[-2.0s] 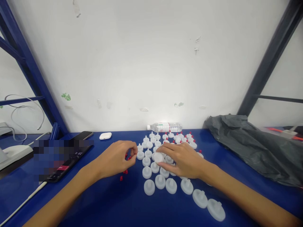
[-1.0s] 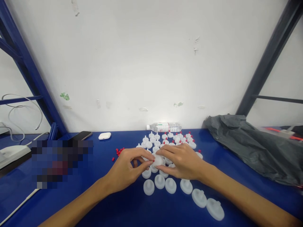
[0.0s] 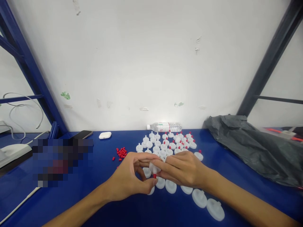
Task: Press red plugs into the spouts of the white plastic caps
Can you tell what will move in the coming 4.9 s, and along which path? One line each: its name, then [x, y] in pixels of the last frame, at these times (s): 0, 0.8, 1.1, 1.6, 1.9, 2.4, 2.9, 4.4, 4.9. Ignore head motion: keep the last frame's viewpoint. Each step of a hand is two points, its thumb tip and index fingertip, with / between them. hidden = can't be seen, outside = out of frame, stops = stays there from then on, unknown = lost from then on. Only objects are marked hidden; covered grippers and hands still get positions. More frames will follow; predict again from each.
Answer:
white plastic spout cap: [154, 168] [172, 137] [174, 137] [223, 171] [212, 165] stops
white plastic spout cap: hidden [208, 179] [208, 179] [208, 179] [208, 179] [219, 193] [214, 185] [148, 164] [140, 180]
small red plug: [154, 176] hidden hidden [219, 162] [215, 159] stops
left hand: [158, 184]/[165, 161] [140, 150]/[143, 154] [142, 154]/[146, 159] [119, 176]/[117, 173] [119, 177]/[121, 180] [119, 178]/[120, 177] [118, 177]/[120, 174] unknown
right hand: [160, 171]/[155, 162] [175, 137]/[175, 138] [175, 136]/[174, 133] [218, 165]/[219, 163] [217, 168]/[215, 164] [214, 173]/[212, 173] [211, 185]/[210, 181] [148, 172]/[154, 169] [140, 177]/[141, 174]

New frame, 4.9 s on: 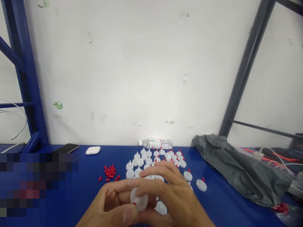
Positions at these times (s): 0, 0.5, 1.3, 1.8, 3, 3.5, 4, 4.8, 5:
white plastic spout cap: [140, 199] [183, 164] [202, 179] stops
white plastic spout cap: outside outside outside outside [157, 194] outside [187, 163] [192, 173] [195, 175]
small red plug: [134, 204] [181, 184] [204, 173] stops
small red plug: hidden hidden hidden hidden [142, 196] outside [189, 157] [198, 172] hidden
right hand: [136, 197]/[138, 194] [181, 164]/[180, 165] [202, 174]/[202, 173] outside/[207, 226] [153, 208]/[148, 184] outside/[144, 226] [187, 161]/[187, 163] [200, 170]/[196, 169] [198, 170]/[195, 168]

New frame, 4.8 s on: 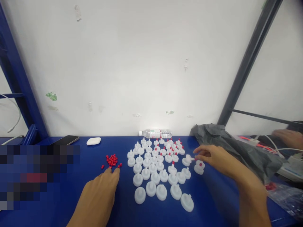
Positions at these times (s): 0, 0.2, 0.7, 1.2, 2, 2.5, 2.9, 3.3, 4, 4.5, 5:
white plastic spout cap: [187, 173] [187, 173] [189, 169] [164, 177] [158, 177] [155, 180] [173, 156] [186, 168] stops
white plastic spout cap: [181, 178] [181, 178] [181, 178] [181, 178] [181, 178] [181, 178] [181, 178] [181, 178] [183, 183] [172, 168] [154, 183]
small red plug: hidden hidden hidden hidden [145, 177] [146, 181] [169, 150] hidden hidden hidden hidden
small red plug: hidden hidden hidden hidden hidden hidden hidden hidden hidden [125, 173] [144, 182]
left hand: [108, 180]/[115, 183] [110, 179]/[115, 182] [114, 176]/[120, 181] [142, 176]/[151, 173] [145, 179]/[150, 176] [140, 183]/[147, 194] [113, 178]/[119, 170] [105, 181]/[110, 183] [102, 180]/[107, 184] [120, 176]/[123, 180] [144, 182]/[148, 185]
right hand: [198, 156]/[194, 155] [196, 156]/[193, 155] [192, 164]/[191, 167] [161, 179]/[161, 167] [152, 189]/[149, 174] [152, 189]/[150, 185] [175, 158]/[167, 162] [184, 167]/[182, 168] [187, 179]/[184, 181] [168, 170]/[167, 168] [148, 196]/[150, 180]

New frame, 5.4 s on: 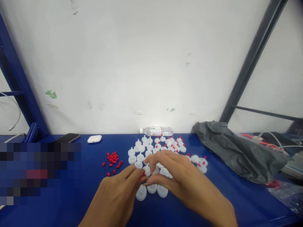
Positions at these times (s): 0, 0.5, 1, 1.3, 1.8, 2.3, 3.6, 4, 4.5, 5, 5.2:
white plastic spout cap: [152, 173] [154, 178] [154, 176] [175, 162] [184, 177] stops
white plastic spout cap: [188, 200] [188, 200] [188, 200] [188, 200] [188, 200] [188, 197] [161, 184] [161, 182] [157, 183] [151, 177] [149, 175]
small red plug: [144, 173] [144, 175] [144, 177] [171, 159] [185, 171] stops
left hand: [139, 176]/[143, 187] [144, 179]/[143, 198] [144, 182]/[144, 194] [111, 170]/[117, 168] [108, 175]/[113, 179] [111, 177]/[113, 182] [151, 185]/[152, 189] [154, 184]/[151, 189] [148, 187]/[153, 205] [146, 180]/[141, 213] [142, 175]/[139, 203]
right hand: [147, 182]/[150, 175] [145, 190]/[150, 179] [147, 187]/[145, 177] [168, 163]/[167, 164] [188, 172]/[187, 171] [191, 197]/[187, 194] [150, 195]/[157, 182] [148, 198]/[159, 184] [148, 184]/[162, 186] [147, 180]/[160, 193] [144, 170]/[151, 170]

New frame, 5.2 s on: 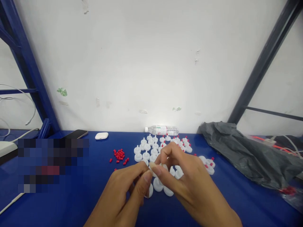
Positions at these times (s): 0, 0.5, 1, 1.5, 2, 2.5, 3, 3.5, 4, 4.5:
white plastic spout cap: [162, 172] [157, 175] [190, 168] [200, 179] stops
white plastic spout cap: [183, 188] [183, 188] [183, 188] [183, 188] [182, 188] [169, 190] [174, 191] [179, 198] [181, 197] [190, 185]
small red plug: hidden hidden [185, 170] [202, 174] stops
small red plug: hidden hidden hidden hidden hidden hidden [163, 188] [169, 191] [176, 193] hidden
left hand: [152, 173]/[148, 199] [151, 170]/[144, 199] [107, 173]/[111, 170] [113, 171]/[116, 176] [149, 182]/[158, 185] [157, 184]/[171, 185] [159, 186]/[167, 190] [164, 195]/[164, 211] [145, 186]/[151, 178] [119, 173]/[124, 163]
right hand: [154, 167]/[160, 168] [154, 180]/[149, 168] [186, 173]/[179, 164] [201, 176]/[200, 168] [185, 198]/[178, 183] [170, 195]/[164, 183] [176, 199]/[169, 183] [178, 207]/[172, 193] [182, 200]/[177, 192] [183, 192]/[181, 173]

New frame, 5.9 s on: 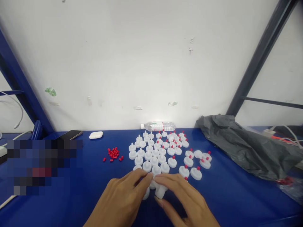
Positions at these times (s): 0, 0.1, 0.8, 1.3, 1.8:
white plastic spout cap: [161, 190] [162, 189] [164, 197] [175, 181] [173, 169]
small red plug: [153, 177] [154, 177] [163, 173] [170, 170] [176, 165]
left hand: [138, 183]/[155, 177] [137, 183]/[156, 177] [145, 190]/[153, 202] [137, 177]/[143, 165] [115, 182]/[117, 170]
right hand: [162, 200]/[156, 182] [164, 198]/[159, 182] [168, 205]/[173, 216] [176, 190]/[168, 184] [178, 181]/[171, 169]

